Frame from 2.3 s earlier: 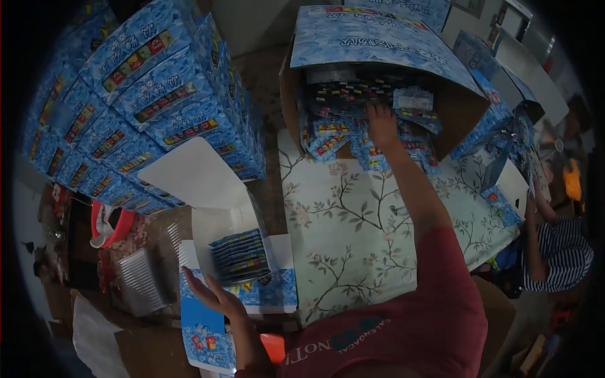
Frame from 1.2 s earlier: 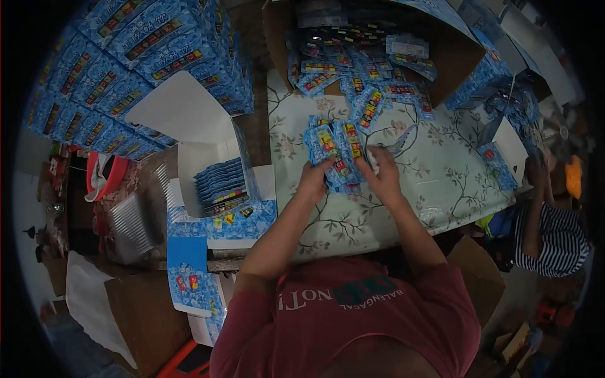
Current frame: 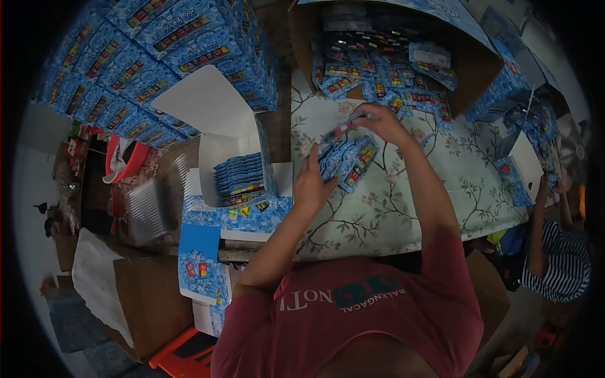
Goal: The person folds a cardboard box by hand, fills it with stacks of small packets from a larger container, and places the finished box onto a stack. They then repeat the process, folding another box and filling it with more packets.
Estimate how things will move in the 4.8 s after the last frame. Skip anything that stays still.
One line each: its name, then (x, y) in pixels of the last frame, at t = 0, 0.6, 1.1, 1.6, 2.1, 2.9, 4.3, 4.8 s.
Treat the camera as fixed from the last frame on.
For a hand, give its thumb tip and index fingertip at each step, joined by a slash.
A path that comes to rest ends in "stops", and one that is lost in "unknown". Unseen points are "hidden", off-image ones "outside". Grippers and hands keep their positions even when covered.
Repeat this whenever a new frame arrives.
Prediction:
stack of small blue packets: (346, 159) (353, 164) (341, 174) (341, 188) (212, 128) (228, 153) (350, 160) (343, 165)
left hand: (335, 180)/(315, 146) (343, 171)/(323, 144) (335, 199)/(328, 154) (346, 199)/(317, 160) (243, 173)/(229, 160) (243, 180)/(229, 166) (343, 167)/(345, 164) (325, 165)/(326, 162)
right hand: (355, 127)/(353, 121) (372, 160)/(369, 149) (337, 157)/(331, 148) (355, 202)/(348, 174) (229, 148)/(228, 111) (225, 147)/(221, 128) (367, 173)/(378, 158) (370, 159)/(374, 146)

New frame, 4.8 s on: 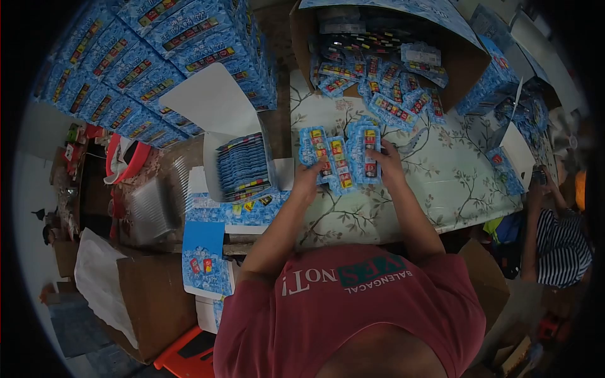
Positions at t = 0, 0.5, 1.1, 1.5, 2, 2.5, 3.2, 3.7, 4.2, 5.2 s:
blue printed cardboard box: (239, 162) (239, 162) (239, 162) (239, 162) (239, 162) (239, 162) (238, 158) (266, 178) (268, 177) (273, 180)
stack of small blue packets: (342, 158) (350, 154) (341, 180) (342, 183) (347, 172) (339, 187) (224, 136) hidden hidden hidden
left hand: (325, 158)/(326, 156) (304, 149)/(309, 149) (326, 191)/(323, 173) (337, 204)/(325, 169) (337, 199)/(328, 159) (338, 205)/(319, 167) (207, 167)/(204, 167) (231, 188)/(230, 199) (241, 172)/(230, 161) (282, 172)/(263, 145)
right hand: (367, 152)/(371, 140) (356, 156)/(356, 145) (371, 146)/(372, 135) (351, 181)/(346, 156) (359, 180)/(363, 154) (353, 198)/(350, 177) (243, 135)/(256, 127) (289, 155)/(302, 158) (315, 148)/(322, 141) (349, 172)/(353, 166)

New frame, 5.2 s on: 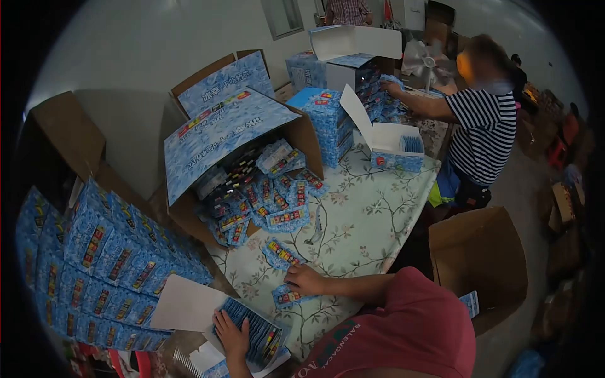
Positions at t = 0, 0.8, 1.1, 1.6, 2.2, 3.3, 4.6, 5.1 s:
single small blue packet: (291, 295) (291, 295) (291, 295) (291, 295) (297, 295) (225, 304) hidden hidden
right hand: (291, 287)/(289, 282) (292, 285)/(292, 283) (291, 283)/(292, 282) (291, 283)/(290, 281) (290, 287)/(290, 283) (210, 308)/(208, 305) (254, 341)/(251, 342) (257, 342)/(255, 342)

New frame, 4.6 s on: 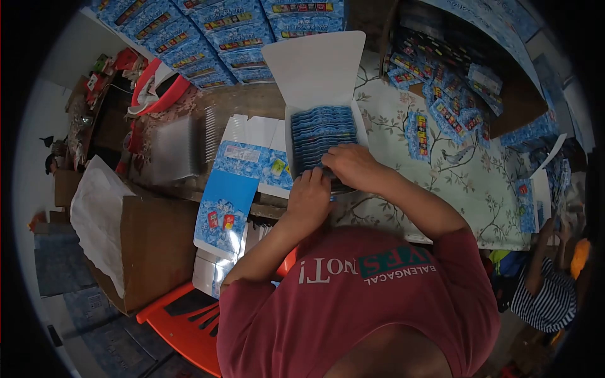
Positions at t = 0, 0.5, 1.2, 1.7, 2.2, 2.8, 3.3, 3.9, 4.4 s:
blue printed cardboard box: (326, 142) (326, 142) (326, 142) (322, 146) (320, 148) (326, 142) (322, 144) (321, 148) (322, 153)
left hand: (334, 204)/(326, 181) (323, 190)/(324, 189) (327, 185)/(322, 172) (283, 106)/(289, 106) (305, 111)/(294, 102) (319, 151)/(301, 136) (316, 153)/(294, 137) (301, 129)/(292, 111) (284, 116)/(291, 110)
right hand: (336, 168)/(332, 166) (335, 171)/(334, 169) (335, 178)/(332, 174) (354, 105)/(349, 106) (341, 116)/(353, 109) (352, 162)/(369, 133) (351, 177)/(356, 154) (344, 118)/(348, 101) (355, 113)/(347, 109)

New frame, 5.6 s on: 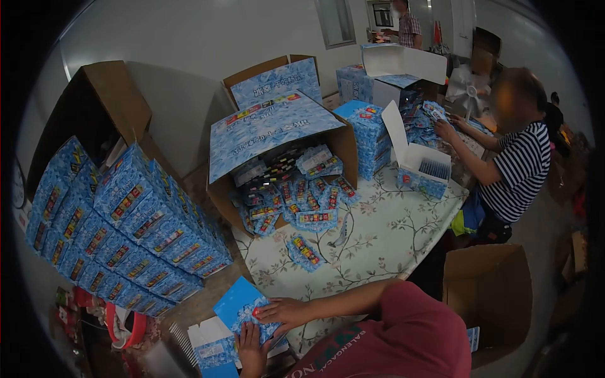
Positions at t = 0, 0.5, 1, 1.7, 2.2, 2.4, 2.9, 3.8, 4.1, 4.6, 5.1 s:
blue printed cardboard box: (248, 312) (245, 311) (246, 311) (246, 310) (245, 310) (245, 310) (242, 318) (91, 181) (107, 162) stops
left hand: (271, 343)/(256, 327) (269, 351)/(259, 335) (267, 349)/(262, 337) (260, 341)/(257, 334) (259, 342)/(257, 334) (259, 341)/(256, 334) (247, 342)/(234, 337) (129, 196)/(105, 178) (168, 199)/(145, 180) (174, 189)/(206, 140) (237, 206)/(234, 184)

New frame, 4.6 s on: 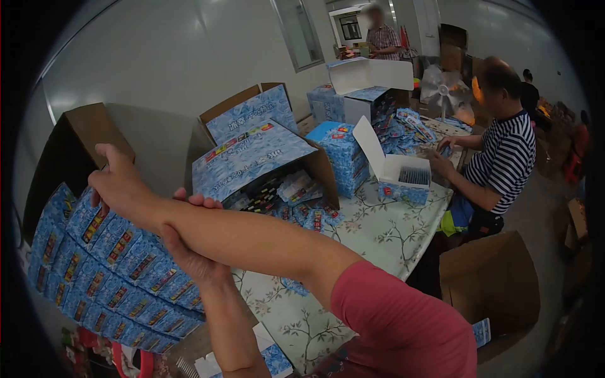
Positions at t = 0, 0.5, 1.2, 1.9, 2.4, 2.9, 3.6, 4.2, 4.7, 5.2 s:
flat blue cardboard box blank: (270, 359) (270, 359) (270, 359) (270, 359) outside outside (243, 376) (223, 372) (184, 371) (220, 361)
left hand: (156, 237)/(178, 189) (211, 248)/(209, 226) (168, 281)/(160, 236) (277, 278)/(270, 265) outside outside outside (202, 372)/(209, 372) (164, 366)/(151, 358) (220, 361)/(203, 356)
right hand: (96, 180)/(98, 149) (110, 264)/(79, 250) (85, 272)/(58, 233) (209, 273)/(200, 271) (258, 350)/(246, 340) (263, 353)/(251, 345) (267, 347)/(259, 336) (238, 353)/(235, 342) (204, 336)/(203, 339) (251, 348)/(245, 341)

